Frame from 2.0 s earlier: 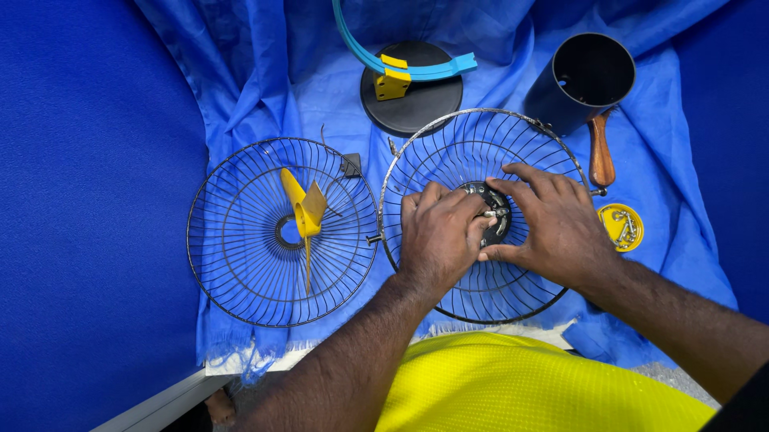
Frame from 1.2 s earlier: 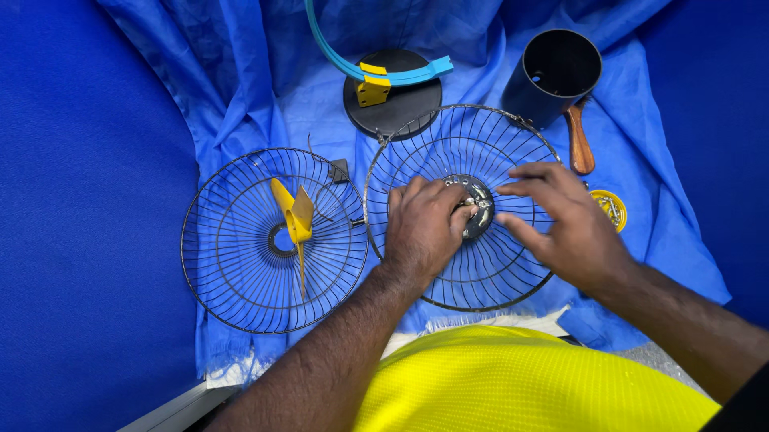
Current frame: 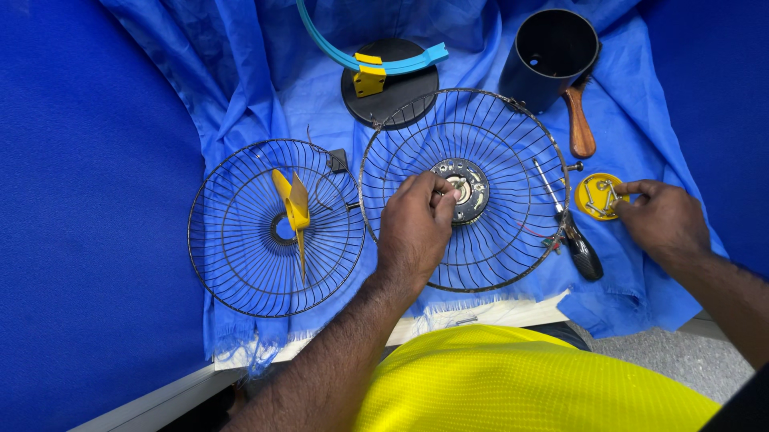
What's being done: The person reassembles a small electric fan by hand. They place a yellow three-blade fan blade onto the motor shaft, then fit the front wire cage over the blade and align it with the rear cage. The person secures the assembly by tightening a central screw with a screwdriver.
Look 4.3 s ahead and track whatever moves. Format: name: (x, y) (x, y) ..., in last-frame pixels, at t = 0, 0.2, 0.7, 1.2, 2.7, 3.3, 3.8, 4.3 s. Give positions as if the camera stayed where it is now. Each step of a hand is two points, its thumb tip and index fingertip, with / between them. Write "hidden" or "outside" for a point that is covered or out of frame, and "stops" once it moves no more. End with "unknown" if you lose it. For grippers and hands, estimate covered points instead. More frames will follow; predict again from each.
black-handled screwdriver: (570, 228) (570, 228) (570, 228) (570, 228) (585, 198) (601, 162) (626, 107) (617, 119)
small metal screw: hidden hidden (589, 180) (598, 114) hidden (458, 175) (486, 179) (489, 199)
left hand: (453, 198)/(447, 196) (447, 200)/(444, 196) (444, 198)/(442, 195) (533, 163)/(524, 146) (459, 191)/(469, 189) (453, 185)/(462, 174) (468, 186)/(475, 186) (480, 206)/(484, 203)
right hand: (618, 208)/(622, 193) (610, 201)/(617, 190) (592, 180)/(601, 182) (611, 114)/(606, 124) (592, 221)/(600, 220) unknown

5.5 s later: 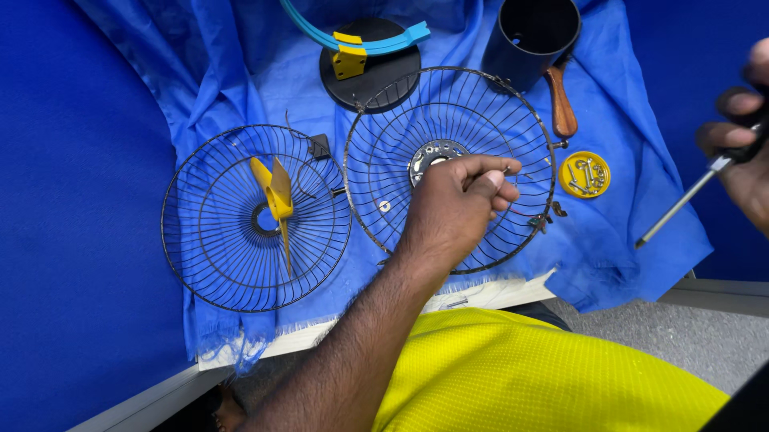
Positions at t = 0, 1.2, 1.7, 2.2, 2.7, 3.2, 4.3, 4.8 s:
black-handled screwdriver: (719, 166) (526, 163) (514, 168) (625, 155) (515, 155) (524, 84) (558, 15) (504, 24)
small metal screw: hidden hidden hidden hidden (449, 121) hidden (468, 143) (459, 143)
left hand: (500, 171)/(518, 167) (439, 192)/(436, 192) (418, 190)/(419, 191) (407, 177)/(411, 178) (445, 133)/(454, 122) (434, 128)/(450, 122) (461, 152)/(466, 146) (457, 153)/(456, 149)
right hand: (768, 87)/(757, 86) (516, 189)/(529, 180) (513, 190)/(525, 182) (581, 117)/(584, 124) (460, 119)/(462, 111) (552, 32)/outside outside outside

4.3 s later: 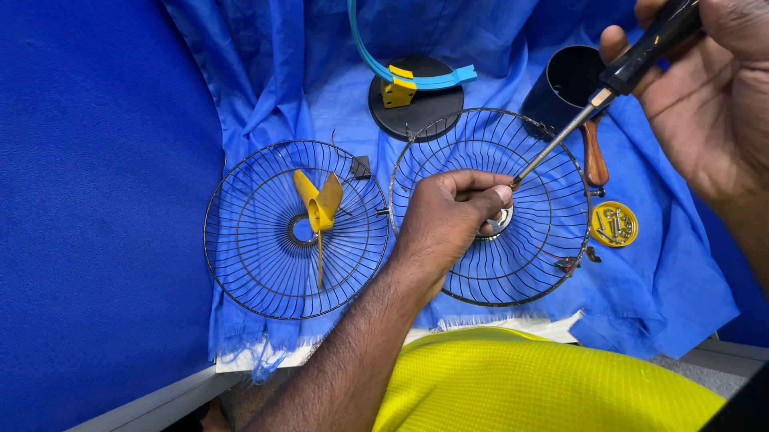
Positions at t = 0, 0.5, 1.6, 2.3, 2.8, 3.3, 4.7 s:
black-handled screwdriver: (613, 84) (570, 87) (521, 92) (510, 104) (510, 104) (511, 105) (499, 107)
small metal screw: (513, 185) (502, 184) (484, 177) (480, 181) (477, 179) stops
left hand: (507, 192)/(510, 188) (501, 193)/(498, 190) (481, 176)/(483, 179) (477, 178)/(480, 180) (463, 190)/(475, 172) (460, 193)/(471, 172) (458, 197)/(469, 176)
right hand: (724, 2)/(706, 18) (643, 7)/outside (531, 73)/(550, 3) (530, 83)/(534, 20) (519, 80)/(546, 30) (515, 68)/(547, 24) (498, 78)/(539, 33)

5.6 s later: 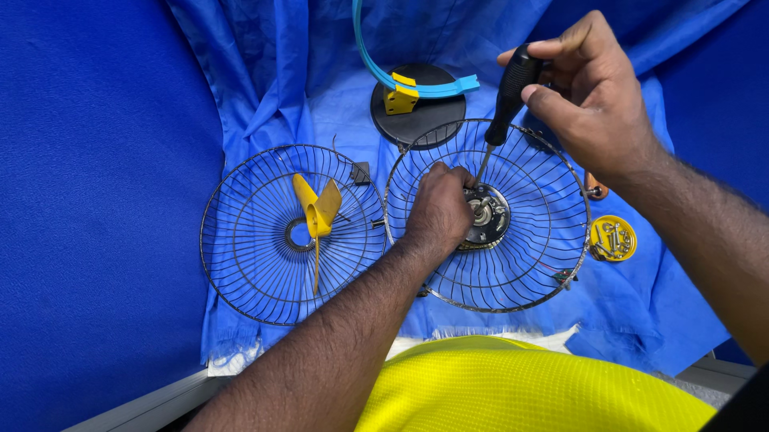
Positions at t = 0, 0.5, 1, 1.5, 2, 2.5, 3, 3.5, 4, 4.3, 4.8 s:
black-handled screwdriver: (501, 120) (504, 121) (499, 122) (514, 104) (522, 119) (528, 126) (541, 127) (535, 126) (517, 123) (506, 124) (499, 110)
small metal screw: (473, 188) (474, 190) (472, 191) hidden hidden hidden (494, 198) (490, 194) (475, 192) (474, 194) (480, 194)
left hand: (458, 205)/(469, 185) (459, 207)/(468, 187) (459, 209)/(466, 189) (536, 114)/(506, 85) (546, 114)/(525, 80) (544, 124)/(530, 97) (524, 136)/(484, 132) (488, 152)/(440, 142) (443, 178)/(414, 165) (441, 176)/(412, 165) (531, 125)/(491, 97)
right hand: (533, 95)/(551, 59) (528, 99)/(539, 59) (506, 93)/(510, 53) (517, 99)/(518, 60) (538, 103)/(536, 53) (551, 102)/(549, 48) (567, 104)/(585, 60) (569, 103)/(588, 66) (537, 90)/(562, 60) (536, 97)/(553, 67) (515, 85)/(532, 61)

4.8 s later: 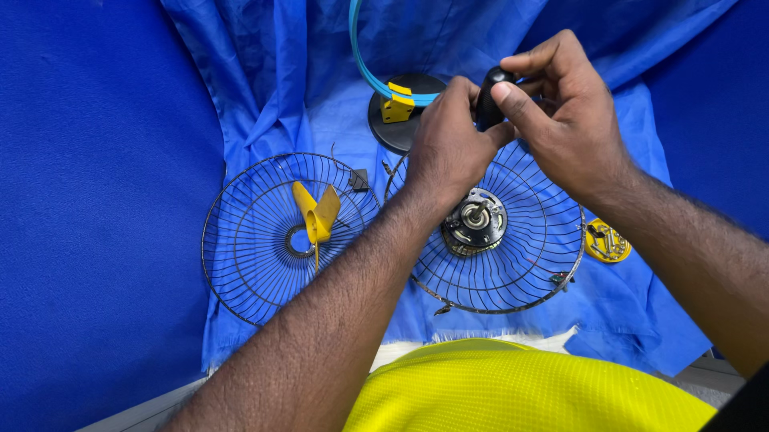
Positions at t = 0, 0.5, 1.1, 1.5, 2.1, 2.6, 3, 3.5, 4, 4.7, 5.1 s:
black-handled screwdriver: (487, 118) (484, 128) (495, 130) (504, 127) (514, 127) (525, 130) (525, 136) (520, 131) (505, 134) stops
left hand: (518, 131)/(479, 106) (510, 142)/(473, 105) (506, 142)/(494, 121) (511, 143)/(495, 129) (522, 143)/(509, 128) (535, 155)/(516, 134) (510, 146)/(503, 125) (444, 187)/(421, 163) (429, 207)/(411, 195) (417, 211)/(393, 189) (409, 212)/(391, 192)
right hand: (500, 93)/(516, 71) (493, 110)/(501, 57) (515, 112)/(509, 66) (518, 116)/(530, 67) (534, 110)/(546, 66) (524, 120)/(556, 74) (540, 114)/(555, 69) (556, 106)/(576, 67) (522, 97)/(546, 74) (530, 97)/(545, 79) (528, 90)/(549, 71)

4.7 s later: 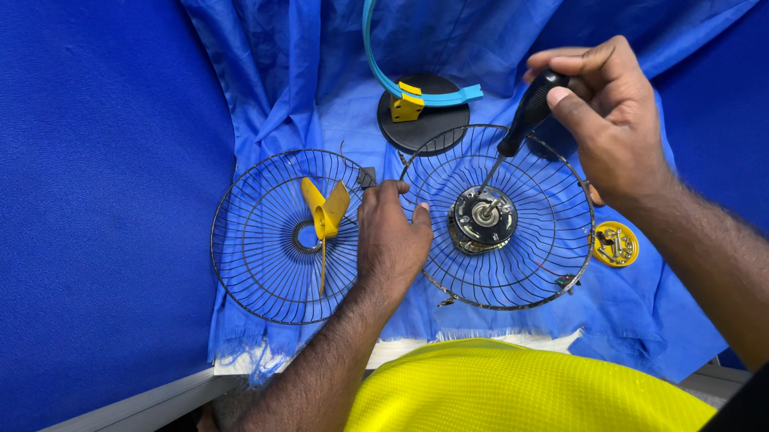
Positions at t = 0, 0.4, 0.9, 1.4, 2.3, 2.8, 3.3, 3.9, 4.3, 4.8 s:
small metal screw: (478, 193) (479, 191) (480, 193) (483, 189) (476, 190) (487, 189) (491, 189) stops
left hand: (425, 209)/(401, 185) (418, 210)/(400, 189) (423, 214)/(410, 196) (431, 219)/(418, 204) (421, 220)/(402, 211) (427, 213)/(409, 202) (428, 209)/(411, 197) stops
right hand: (549, 96)/(566, 78) (547, 88)/(571, 69) (535, 108)/(561, 84) (526, 102)/(556, 76) (533, 114)/(545, 84) (519, 100)/(540, 70) (522, 96)/(542, 63) (525, 104)/(556, 76) stops

